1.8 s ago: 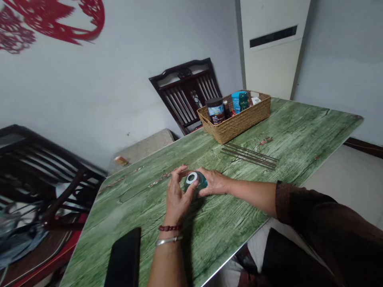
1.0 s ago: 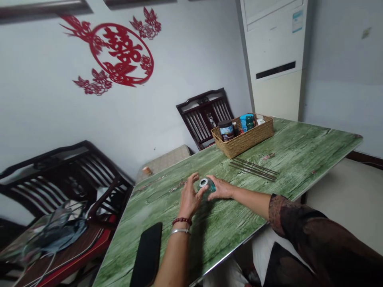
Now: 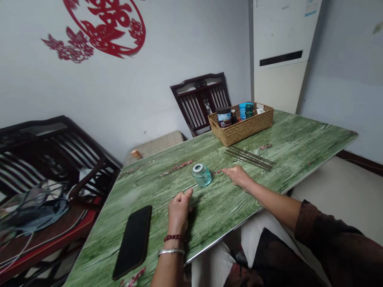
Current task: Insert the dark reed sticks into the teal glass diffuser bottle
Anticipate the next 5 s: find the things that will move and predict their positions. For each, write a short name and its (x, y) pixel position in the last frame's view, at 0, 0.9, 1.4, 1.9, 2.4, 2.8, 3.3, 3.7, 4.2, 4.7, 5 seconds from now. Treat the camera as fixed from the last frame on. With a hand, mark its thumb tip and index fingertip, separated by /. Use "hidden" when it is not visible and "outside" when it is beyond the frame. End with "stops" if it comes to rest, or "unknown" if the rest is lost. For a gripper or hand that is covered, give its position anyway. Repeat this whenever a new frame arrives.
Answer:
silver ring bottle cap: (198, 168) (198, 168) (197, 168) (199, 168) (198, 168) (198, 168) (197, 167) (177, 168) (179, 180) stops
left hand: (193, 187)/(183, 204) (192, 167)/(186, 158) (199, 170)/(197, 161) (188, 169)/(187, 159) (180, 168)/(185, 158) (185, 169)/(183, 158) (197, 171)/(190, 159) (183, 169)/(173, 166) (184, 177)/(180, 173) (206, 177)/(196, 162) (207, 179)/(198, 164)
right hand: (220, 168)/(234, 176) (203, 181)/(205, 163) (200, 186)/(200, 168) (200, 186)/(199, 167) (199, 187)/(199, 167) (199, 187)/(199, 167) (200, 186)/(199, 168) (199, 187)/(198, 168) (200, 187)/(199, 168) (213, 171)/(209, 159) (239, 156)/(238, 156)

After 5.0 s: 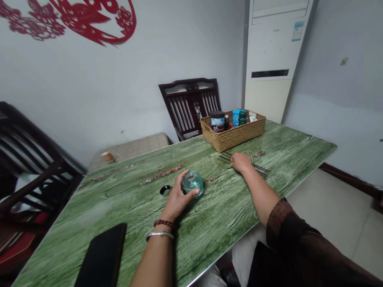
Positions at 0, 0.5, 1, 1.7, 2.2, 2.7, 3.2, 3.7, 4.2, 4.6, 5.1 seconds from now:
dark reed stick: hidden (212, 155) (181, 158) (170, 160) stops
dark reed stick: hidden hidden hidden hidden hidden (212, 153) (182, 149) (183, 157) stops
right hand: (233, 163)/(232, 163) (216, 156)/(213, 156) (182, 145)/(188, 142) (236, 157)/(235, 158) (235, 164)/(235, 165) (213, 148)/(212, 145) (185, 139)/(191, 139) (189, 157)/(191, 155) (239, 159)/(238, 160) (238, 162)/(238, 162) (227, 153)/(225, 151)

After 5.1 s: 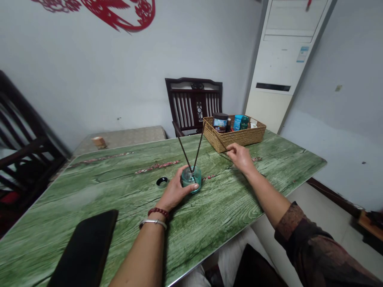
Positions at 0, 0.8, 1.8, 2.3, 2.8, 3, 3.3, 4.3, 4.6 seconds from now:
dark reed stick: (230, 151) (197, 148) (175, 148) stops
dark reed stick: hidden hidden (235, 165) (224, 146) (218, 137) (212, 137) (203, 141) (190, 157) (190, 157)
right hand: (228, 153)/(226, 151) (193, 141)/(197, 142) (239, 165)/(238, 166) (223, 147)/(222, 146) (212, 140)/(216, 141) (206, 141)/(210, 142) (198, 143)/(203, 145) (241, 161)/(240, 161) (241, 163)/(241, 162)

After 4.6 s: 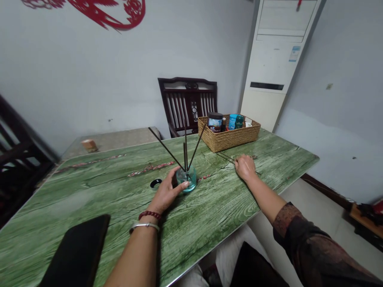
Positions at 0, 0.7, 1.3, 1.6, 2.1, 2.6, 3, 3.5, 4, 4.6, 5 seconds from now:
dark reed stick: (186, 143) (186, 143) (186, 143) (186, 143) (186, 143) (186, 143) (186, 143) (186, 143) (186, 143) (186, 143) (194, 145)
dark reed stick: (166, 148) (166, 148) (166, 148) (166, 148) (166, 148) (166, 148) (166, 148) (166, 148) (166, 148) (166, 148) (175, 145)
dark reed stick: (236, 163) (229, 157) (191, 150) (183, 148) (175, 150) (175, 150) (175, 150) (175, 150) (175, 150) (175, 150) (180, 147)
dark reed stick: hidden hidden (238, 165) (238, 165) (238, 165) (235, 164) (230, 153) (197, 139) (183, 145) (171, 151) (170, 150)
right hand: (236, 162)/(236, 162) (228, 158)/(227, 158) (186, 140)/(191, 140) (181, 155)/(182, 156) (231, 153)/(228, 152) (240, 163)/(239, 165) (227, 151)/(227, 149) (192, 142)/(197, 141) (183, 156)/(184, 156) (202, 167)/(203, 170) (200, 171)/(200, 173)

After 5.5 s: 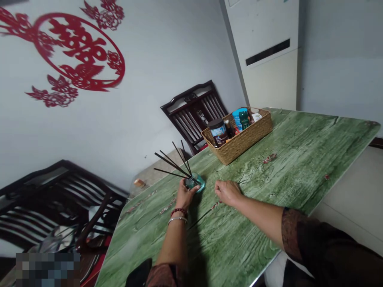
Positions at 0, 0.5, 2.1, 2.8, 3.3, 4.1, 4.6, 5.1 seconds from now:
teal glass diffuser bottle: (196, 184) (196, 176) (196, 176) (198, 183) (203, 194) (203, 194) (203, 191) (204, 197)
silver ring bottle cap: (179, 219) (179, 219) (179, 219) (179, 219) (177, 213) (173, 201) (190, 194) hidden
dark reed stick: (173, 165) (174, 157) hidden hidden hidden hidden hidden hidden
dark reed stick: (172, 173) (174, 164) hidden hidden hidden hidden hidden hidden
left hand: (200, 185)/(190, 178) (190, 179)/(180, 175) (187, 184)/(178, 180) (201, 180)/(194, 173) (196, 202)/(189, 190) (173, 202)/(172, 194) (194, 195)/(188, 190) unknown
right hand: (217, 190)/(216, 191) (217, 191)/(216, 188) (194, 174)/(200, 156) (179, 169)/(180, 167) unknown

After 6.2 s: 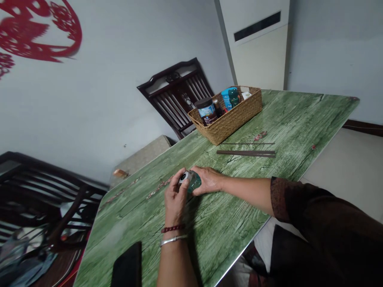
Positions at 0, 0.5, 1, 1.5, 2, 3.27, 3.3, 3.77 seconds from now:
left hand: (189, 179)/(184, 171) (187, 178)/(180, 174) (188, 181)/(184, 175) (186, 181)/(176, 170) (188, 184)/(175, 169) (171, 202)/(171, 219) (175, 201)/(172, 218) (182, 200)/(176, 220)
right hand: (192, 195)/(189, 176) (190, 199)/(187, 177) (192, 198)/(187, 177) (191, 198)/(188, 176) (191, 200)/(189, 177) (202, 165)/(223, 167) (201, 169)/(222, 170) (202, 179)/(221, 177)

